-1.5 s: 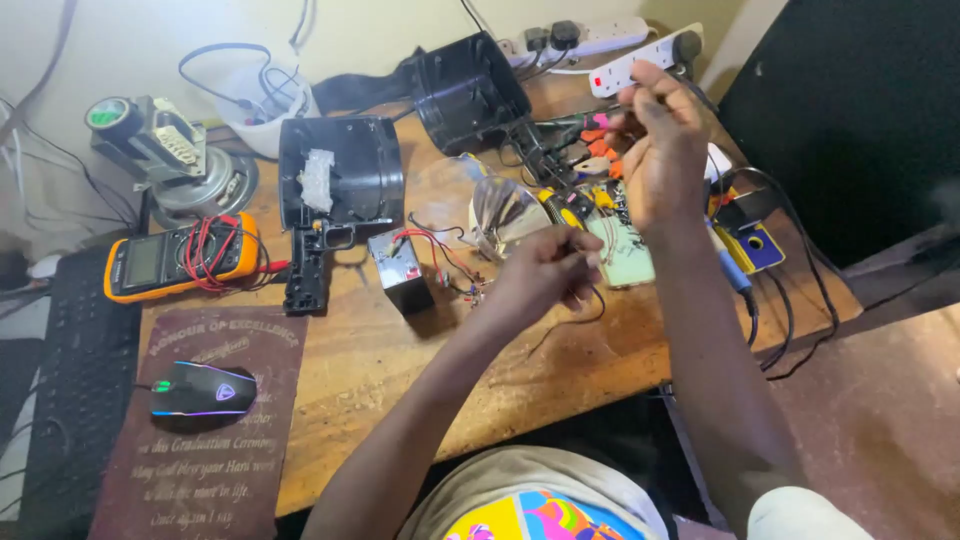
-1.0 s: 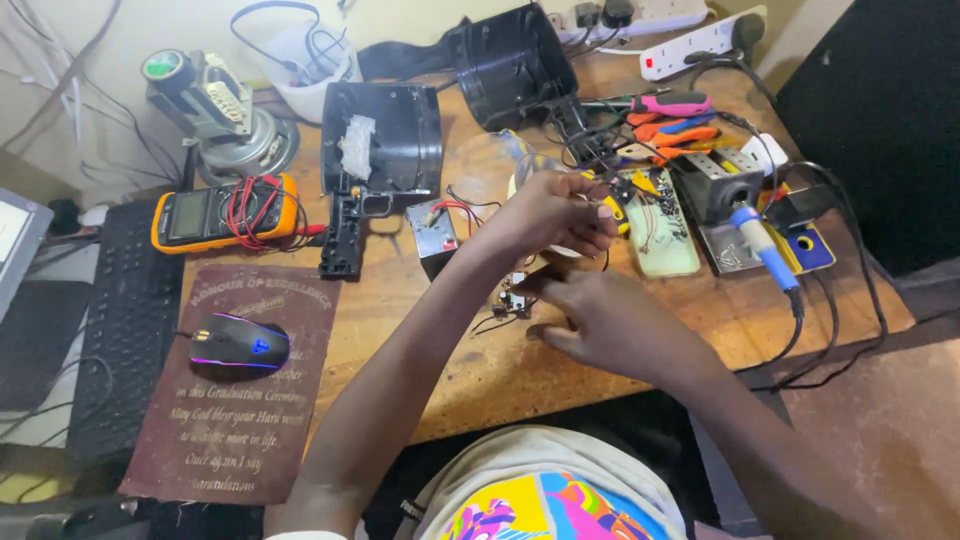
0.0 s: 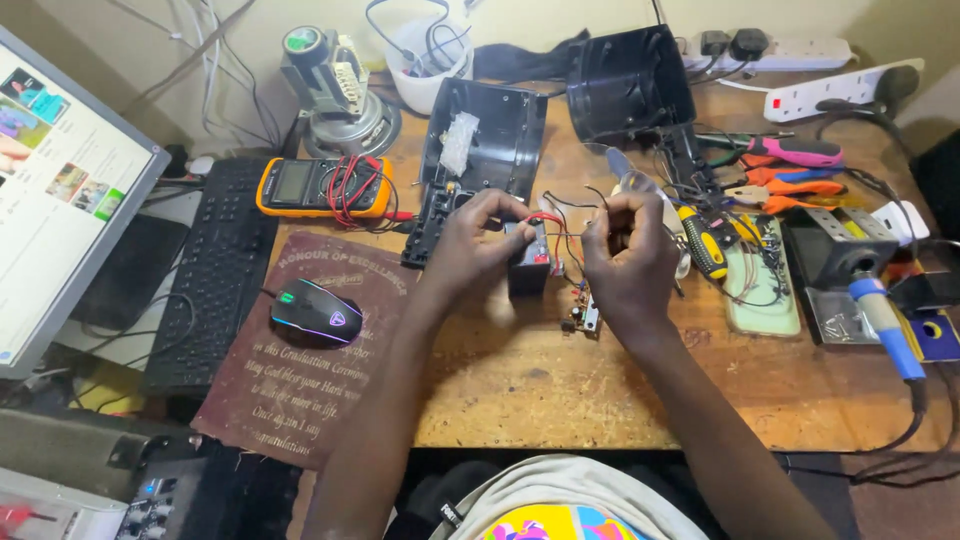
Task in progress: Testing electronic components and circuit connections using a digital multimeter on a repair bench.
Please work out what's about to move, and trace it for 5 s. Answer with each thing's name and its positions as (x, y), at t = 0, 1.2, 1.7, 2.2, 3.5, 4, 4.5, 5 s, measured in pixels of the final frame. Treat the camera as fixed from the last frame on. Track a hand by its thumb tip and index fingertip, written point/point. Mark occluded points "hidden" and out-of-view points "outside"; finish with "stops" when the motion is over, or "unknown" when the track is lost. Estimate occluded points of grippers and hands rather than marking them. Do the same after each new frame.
small black rechargeable battery: (530, 262) (530, 262) (530, 262) (530, 262) (530, 262) (530, 262) (525, 246) (524, 233)
short black jumper wire: (594, 195) (585, 225) (556, 240) (556, 239) (549, 236) (556, 241) (572, 249) (571, 242)
left hand: (531, 234)/(528, 217) (546, 243)/(543, 244) (539, 238)/(543, 233) (539, 245)/(543, 234) (528, 233)/(530, 225) (537, 243)/(536, 232) (536, 269)/(526, 231) (545, 266)/(546, 249)
right hand: (605, 215)/(612, 209) (586, 231)/(602, 213) (574, 243)/(570, 234) (581, 224)/(580, 218) (576, 239)/(585, 224) (581, 230)/(582, 232) (581, 230)/(580, 227) (576, 224)/(584, 205)

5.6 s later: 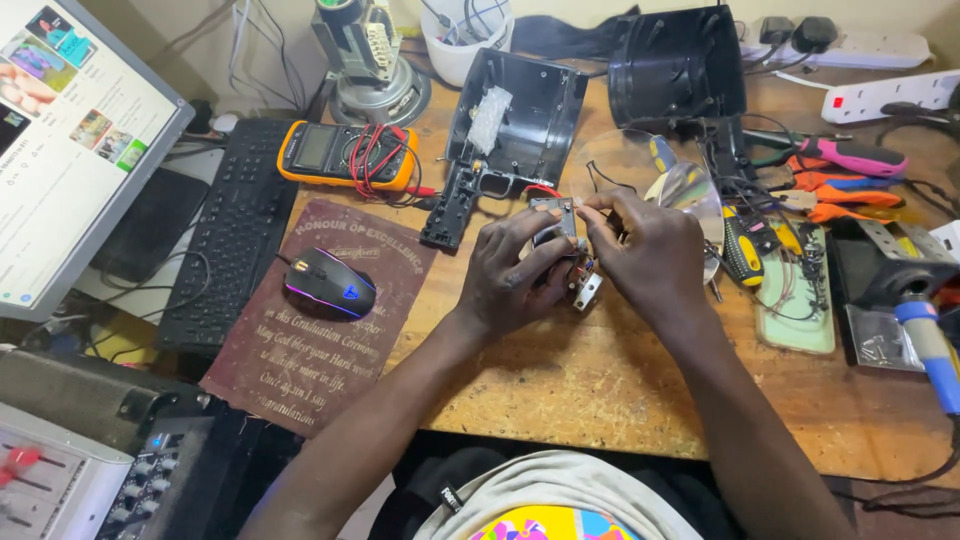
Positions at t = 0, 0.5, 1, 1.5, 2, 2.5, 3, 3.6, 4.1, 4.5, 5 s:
short black jumper wire: (585, 214) (584, 214) (587, 215) (604, 207) (623, 197) (609, 263) hidden hidden (599, 249) stops
left hand: (570, 260)/(570, 242) (573, 250)/(566, 241) (579, 245)/(576, 201) (570, 240)/(571, 205) (570, 239)/(572, 203) (575, 240)/(572, 205) (581, 244)/(574, 206) (572, 249)/(574, 209) (565, 247)/(574, 208) (562, 244)/(574, 207) (572, 243)/(575, 209)
right hand: (582, 209)/(591, 204) (592, 217)/(593, 218) (591, 218)/(589, 216) (589, 215)/(586, 211) (635, 191)/(632, 186) (594, 251)/(594, 248) (597, 244)/(593, 241) (598, 253)/(595, 252) stops

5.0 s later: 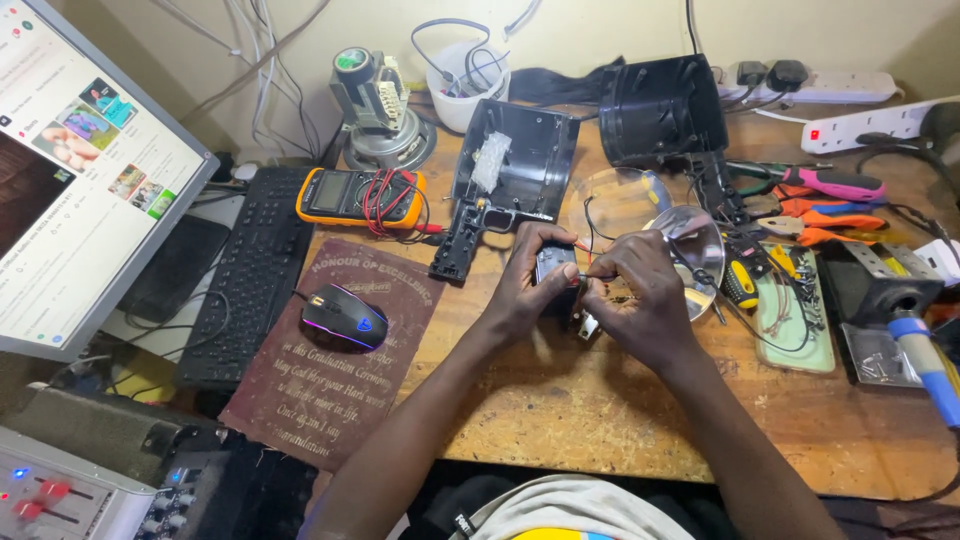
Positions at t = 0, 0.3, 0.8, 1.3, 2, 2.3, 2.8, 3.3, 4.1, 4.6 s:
short black jumper wire: (600, 278) (599, 276) (597, 254) stops
right hand: (597, 279)/(595, 279) (594, 281)/(594, 278) (589, 251)/(584, 247) (587, 244)/(584, 241) (583, 249)/(580, 245) (584, 247)/(581, 245) (585, 245)/(580, 241) (586, 247)/(580, 244) stops

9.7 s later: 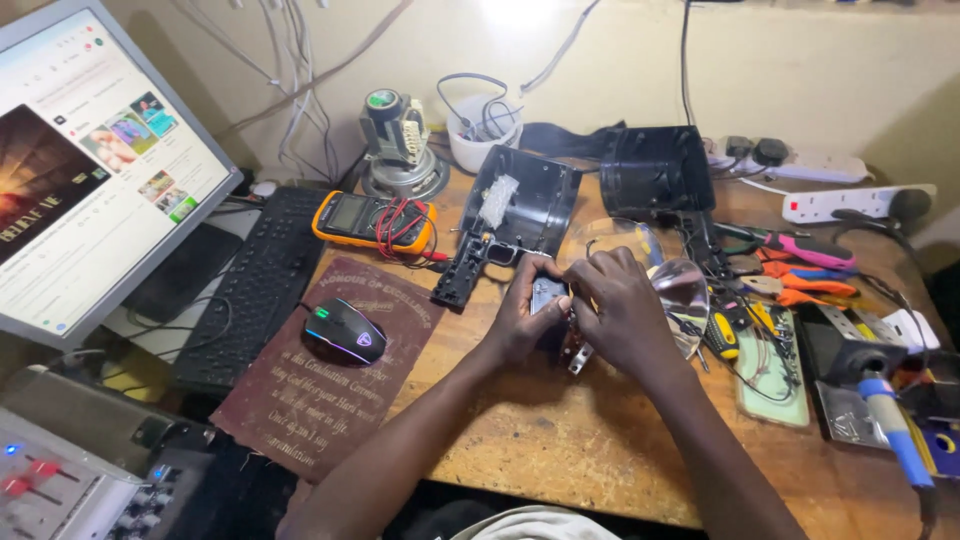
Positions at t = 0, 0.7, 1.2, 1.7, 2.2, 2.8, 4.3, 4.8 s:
short black jumper wire: hidden hidden hidden hidden hidden (596, 299) (586, 287) (622, 279)
right hand: (577, 297)/(575, 293) (580, 298)/(580, 295) (579, 297)/(574, 295) (586, 296)/(578, 295) (586, 298)/(578, 300) (587, 294)/(577, 294) (591, 279)/(581, 270) (628, 265)/(620, 255)

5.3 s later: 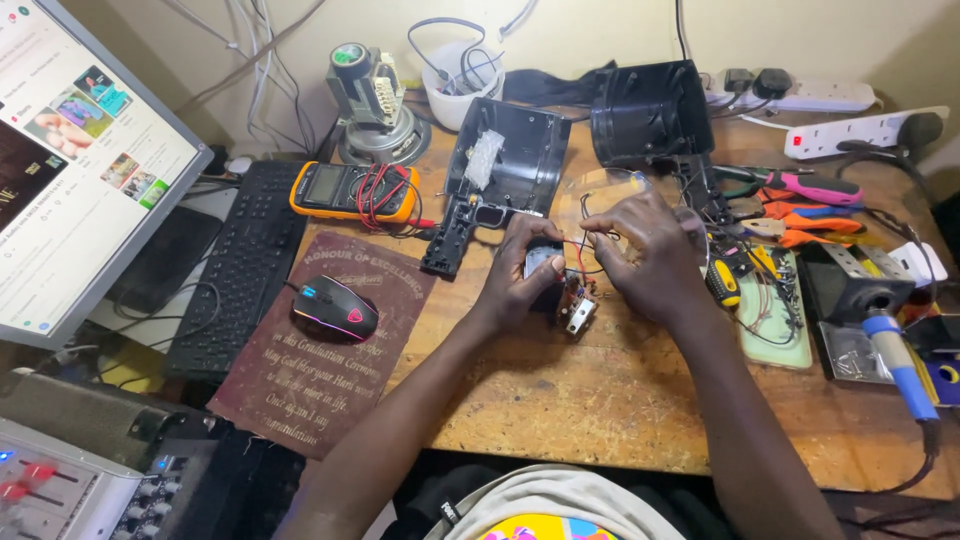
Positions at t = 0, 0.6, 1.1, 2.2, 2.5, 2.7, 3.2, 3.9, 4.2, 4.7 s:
small black rechargeable battery: (543, 272) (543, 268) (542, 267) (526, 258) (511, 254) (510, 252) (508, 251) (503, 262) stops
short black jumper wire: (590, 243) (597, 257) (604, 270) (660, 203) (576, 219) (543, 233) (550, 236) (564, 241) (560, 247) (552, 251)
small circuit board with switch and red wires: (578, 312) (578, 312) (578, 312) (578, 312) (578, 312) (578, 312) (555, 319) (566, 346) (563, 346) (555, 357)
left hand: (560, 259)/(558, 237) (569, 266)/(557, 236) (568, 266)/(557, 236) (548, 298)/(532, 220) (530, 290)/(511, 208) (525, 296)/(513, 219) (529, 299)/(517, 222) (512, 295)/(515, 224) stops
right hand: (593, 236)/(585, 232) (578, 256)/(572, 243) (579, 284)/(587, 285) (636, 216)/(642, 188) (569, 208)/(567, 205) (543, 240)/(546, 234) (547, 229)/(555, 223) (541, 237)/(531, 229) (537, 246)/(528, 238) (533, 247)/(524, 238)

